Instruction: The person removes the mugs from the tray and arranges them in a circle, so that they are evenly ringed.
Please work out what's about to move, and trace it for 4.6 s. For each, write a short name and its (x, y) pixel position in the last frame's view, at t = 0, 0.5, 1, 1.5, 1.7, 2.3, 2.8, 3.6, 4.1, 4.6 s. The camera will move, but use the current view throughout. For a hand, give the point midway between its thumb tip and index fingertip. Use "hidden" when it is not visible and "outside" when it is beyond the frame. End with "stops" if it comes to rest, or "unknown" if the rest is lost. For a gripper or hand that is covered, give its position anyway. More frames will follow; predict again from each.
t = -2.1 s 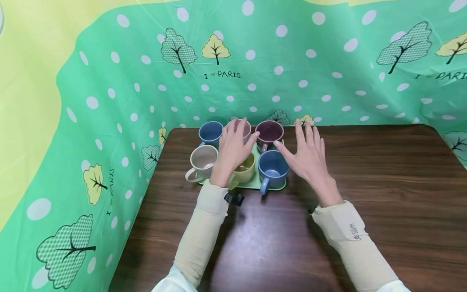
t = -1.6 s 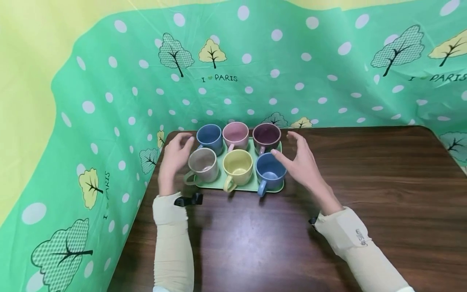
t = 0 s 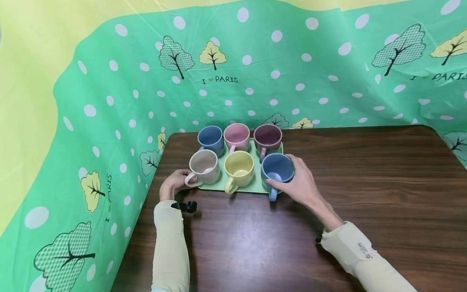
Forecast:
blue mug: (277, 173) (307, 162) (335, 158) (350, 156) (354, 156) (359, 153) stops
right hand: (285, 167) (318, 155) (347, 152) (363, 150) (367, 149) (371, 145) (374, 138) (318, 130) (290, 133) (279, 136)

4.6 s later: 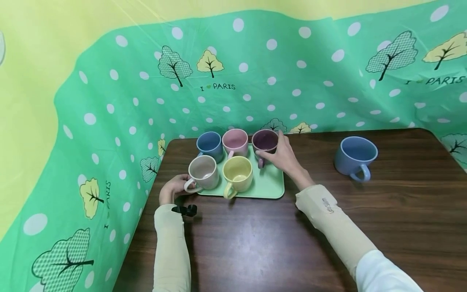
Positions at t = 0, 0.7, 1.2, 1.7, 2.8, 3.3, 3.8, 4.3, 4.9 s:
purple mug: (265, 145) (263, 148) (273, 151) (294, 153) (330, 178) (344, 185) (353, 187) (359, 187) (363, 184)
right hand: (277, 141) (272, 145) (279, 148) (299, 150) (339, 174) (355, 181) (365, 184) (371, 184) (376, 181)

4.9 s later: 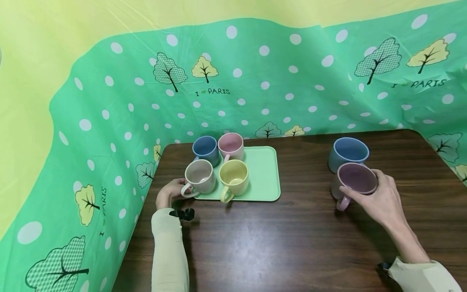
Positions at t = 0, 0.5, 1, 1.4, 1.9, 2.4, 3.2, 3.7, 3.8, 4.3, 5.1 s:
purple mug: (355, 183) (359, 182) (362, 180) stops
right hand: (367, 180) (372, 179) (377, 176) (378, 175) (378, 173) (372, 158) (310, 153) (280, 160) (275, 161) (259, 170) (243, 173)

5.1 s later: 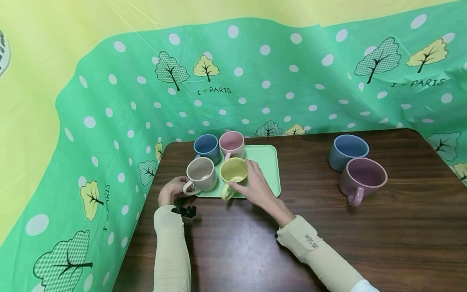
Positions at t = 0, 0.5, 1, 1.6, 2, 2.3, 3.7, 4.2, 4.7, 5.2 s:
yellow mug: (234, 175) (233, 175) (234, 175) (251, 177) (266, 177) (277, 178) (317, 185) (324, 186) (327, 188) (328, 190)
right hand: (244, 170) (242, 169) (241, 171) (258, 171) (273, 171) (285, 172) (329, 178) (335, 180) (339, 184) (341, 187)

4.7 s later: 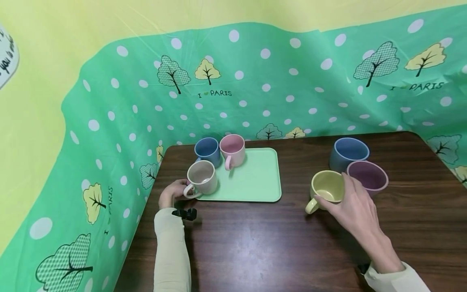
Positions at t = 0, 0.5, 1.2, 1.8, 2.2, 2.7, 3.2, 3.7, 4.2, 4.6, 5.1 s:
yellow mug: (328, 191) (329, 192) (335, 197) (340, 199) (344, 200) stops
right hand: (340, 186) (341, 189) (346, 192) (353, 195) (359, 196) (359, 199) (350, 183) (306, 161) (270, 149) (252, 145) (246, 141)

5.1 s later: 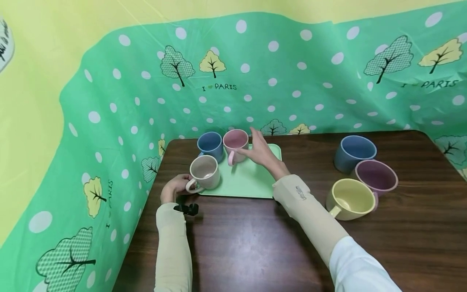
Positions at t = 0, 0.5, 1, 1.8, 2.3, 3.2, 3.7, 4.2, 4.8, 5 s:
pink mug: (236, 144) (236, 144) (235, 144) (244, 146) (262, 150) (298, 172) (303, 178) (305, 181) (308, 184) (309, 184)
right hand: (251, 138) (250, 139) (244, 138) (253, 137) (272, 142) (312, 161) (316, 169) (317, 174) (320, 178) (320, 179)

